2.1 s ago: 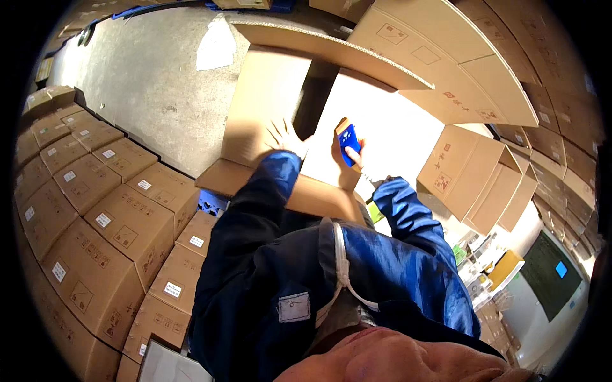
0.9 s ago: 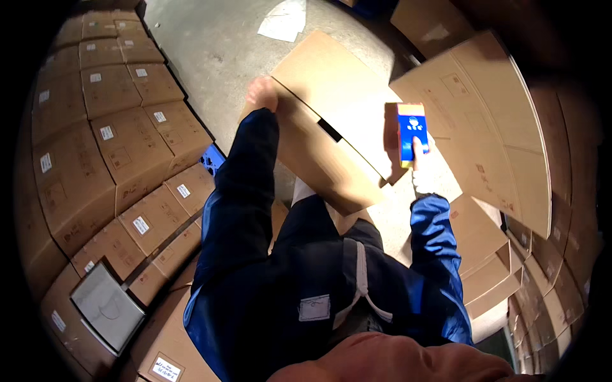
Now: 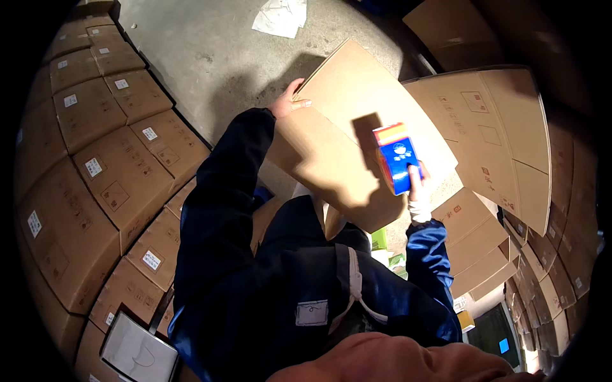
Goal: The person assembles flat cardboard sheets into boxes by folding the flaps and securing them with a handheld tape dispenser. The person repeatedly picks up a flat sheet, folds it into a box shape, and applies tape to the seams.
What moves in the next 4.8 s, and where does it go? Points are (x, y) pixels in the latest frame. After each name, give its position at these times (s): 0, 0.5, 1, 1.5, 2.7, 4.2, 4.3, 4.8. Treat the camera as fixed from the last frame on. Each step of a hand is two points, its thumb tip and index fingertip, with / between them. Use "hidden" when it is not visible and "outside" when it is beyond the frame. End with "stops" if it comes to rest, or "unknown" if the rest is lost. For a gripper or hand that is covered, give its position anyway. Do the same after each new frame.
blue and orange tape dispenser: (398, 158) (331, 134) (334, 133) (336, 133) (342, 126) (421, 211) (419, 210) (425, 205)
brown cardboard box: (359, 138) (359, 133) (355, 131) (349, 128) (343, 126) (401, 174) (392, 158) (408, 155)
left hand: (309, 102)/(302, 78) (314, 106)/(307, 82) (307, 98)/(299, 84) (310, 108)/(319, 110) (310, 85)/(310, 88) (412, 165)/(416, 144) (411, 164)/(414, 143) (410, 159)/(416, 139)
right hand: (410, 167)/(407, 165) (343, 143)/(349, 137) (345, 141)/(351, 138) (346, 139)/(352, 137) (349, 127)/(364, 132) (425, 218)/(430, 210) (421, 217)/(425, 210) (423, 210)/(427, 206)

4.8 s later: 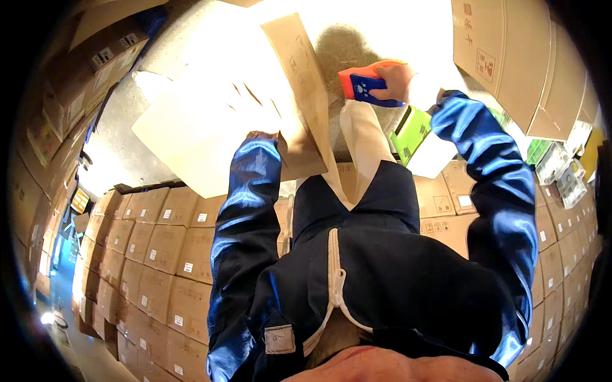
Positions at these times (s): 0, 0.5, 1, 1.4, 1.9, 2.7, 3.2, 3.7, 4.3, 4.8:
blue and orange tape dispenser: (368, 84) (330, 88) (329, 95) (249, 24) (236, 30) (217, 162) (207, 146) (193, 134) (268, 169) (300, 150)
brown cardboard box: (239, 110) (227, 126) (233, 128) (209, 126) (214, 119) (213, 106) (213, 106) (257, 85) (219, 120) (225, 105)
left hand: (265, 92)/(240, 80) (272, 93)/(248, 82) (193, 130)/(176, 131) (189, 165)/(195, 162) (203, 153)/(214, 139) (183, 146)/(196, 139) (129, 105)/(136, 103) (168, 83)/(167, 80) (147, 116)/(149, 113) (143, 113)/(144, 111)
right hand: (369, 95)/(379, 78) (319, 104)/(333, 94) (327, 108)/(343, 99) (257, 44)/(263, 26) (246, 54)/(254, 37) (233, 183)/(228, 157) (215, 167)/(222, 134) (198, 149)/(206, 128) (275, 189)/(280, 161) (295, 161)/(314, 151)

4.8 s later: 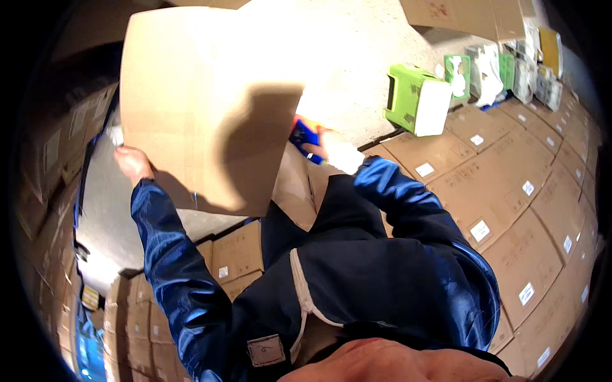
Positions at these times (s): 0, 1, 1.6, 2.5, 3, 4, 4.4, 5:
blue and orange tape dispenser: (307, 138) (406, 81) (418, 120) (396, 167) (369, 178) (330, 220) (320, 199) (326, 163)
brown cardboard box: (210, 115) (299, 83) (323, 84) (391, 74) (400, 104) (420, 102) stops
left hand: (121, 145)/(122, 147) (206, 78)/(205, 73) (236, 64)/(212, 69) (359, 70)/(357, 65) (442, 115)/(442, 115) unknown
right hand: (306, 148)/(321, 135) (397, 86)/(407, 95) (416, 121)/(423, 127) (399, 164)/(396, 173) (373, 177)/(363, 180) (336, 217)/(328, 220) (321, 197)/(329, 208) (323, 163)/(329, 170)

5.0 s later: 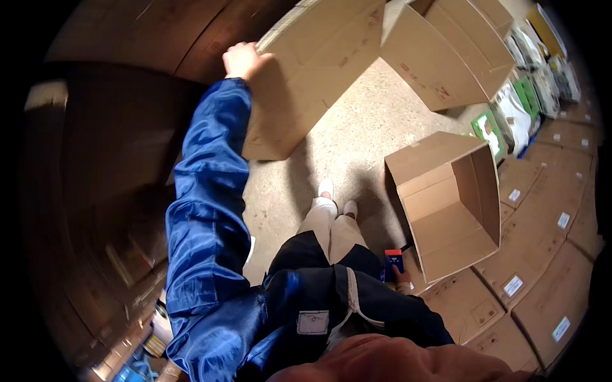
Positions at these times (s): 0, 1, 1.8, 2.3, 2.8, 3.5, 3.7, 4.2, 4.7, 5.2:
blue and orange tape dispenser: (394, 265) (403, 222) (349, 257) (353, 263) (353, 276) (354, 254) (350, 247) (363, 256) (270, 239) (252, 246)
stack of flat cardboard sheets: (306, 72) (231, 148) (161, 260) (170, 243) (205, 222) (189, 331) (187, 302) (193, 266) (180, 288) (173, 281)
brown cardboard box: hidden hidden hidden hidden hidden hidden hidden hidden (204, 260) (221, 248)
left hand: (274, 56)/(256, 49) (226, 284)/(219, 282) (157, 267)/(145, 265) (185, 199)/(184, 186) (213, 161)/(213, 156) (142, 324)/(133, 314) (162, 310)/(152, 301) (186, 274)/(172, 266) (193, 289)/(192, 282) (210, 301)/(205, 293)
right hand: (391, 266)/(396, 268) (400, 227)/(412, 219) (343, 262)/(361, 253) (347, 266)/(365, 262) (348, 276)/(364, 278) (348, 255)/(363, 255) (347, 249)/(363, 245) (357, 259)/(377, 256) (256, 236)/(284, 231) (230, 237)/(256, 233)

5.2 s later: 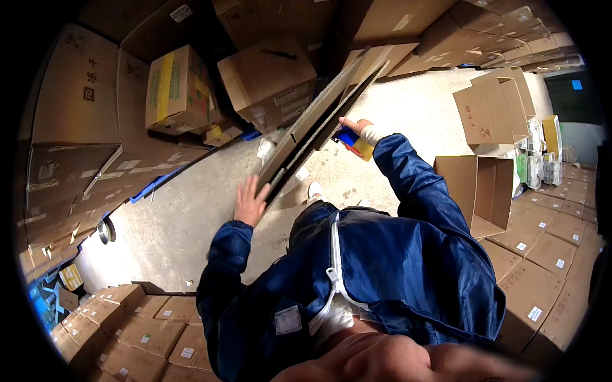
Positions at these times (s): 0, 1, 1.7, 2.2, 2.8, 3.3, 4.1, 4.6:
blue and orange tape dispenser: (350, 139) (433, 186) (425, 175) (412, 173) (447, 129) (450, 128) (427, 138) (419, 132)
brown cardboard box: (325, 129) (376, 153) (386, 123) (383, 137) (387, 137) (391, 136) (380, 132) (377, 129)
left hand: (264, 205)/(269, 187) (281, 156)/(277, 151) (360, 119)/(357, 103) (385, 145)/(369, 130) unknown
right hand: (341, 120)/(352, 133) (426, 175)/(431, 180) (414, 181)/(424, 182) (403, 183)/(411, 179) (451, 142)/(453, 137) (459, 131)/(452, 130) (433, 136)/(430, 136) (425, 133)/(422, 133)

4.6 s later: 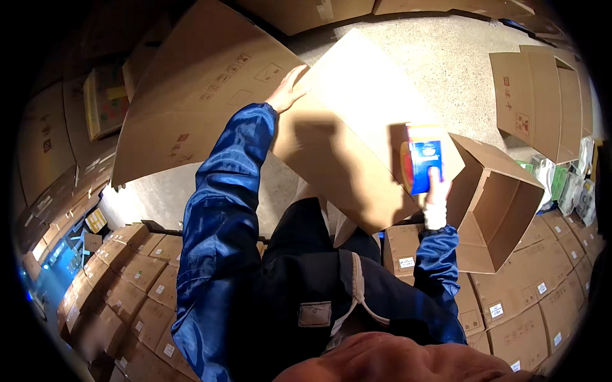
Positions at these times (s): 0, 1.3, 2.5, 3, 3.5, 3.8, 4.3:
blue and orange tape dispenser: (423, 160) (334, 127) (338, 128) (386, 180) (427, 219) (423, 219) (416, 199)
brown cardboard box: (359, 134) (350, 130) (366, 129) (378, 151) (389, 155) (399, 156) (399, 155)
left hand: (311, 90)/(306, 67) (311, 91)/(316, 92) (317, 74)/(321, 81) (311, 74)/(306, 58) (408, 169)/(412, 150) (414, 173)/(418, 152) (411, 172)/(417, 152)
right hand: (430, 166)/(429, 160) (340, 136)/(357, 134) (338, 127)/(360, 132) (387, 183)/(396, 182) (429, 225)/(433, 217) (426, 230)/(430, 218) (412, 205)/(413, 207)

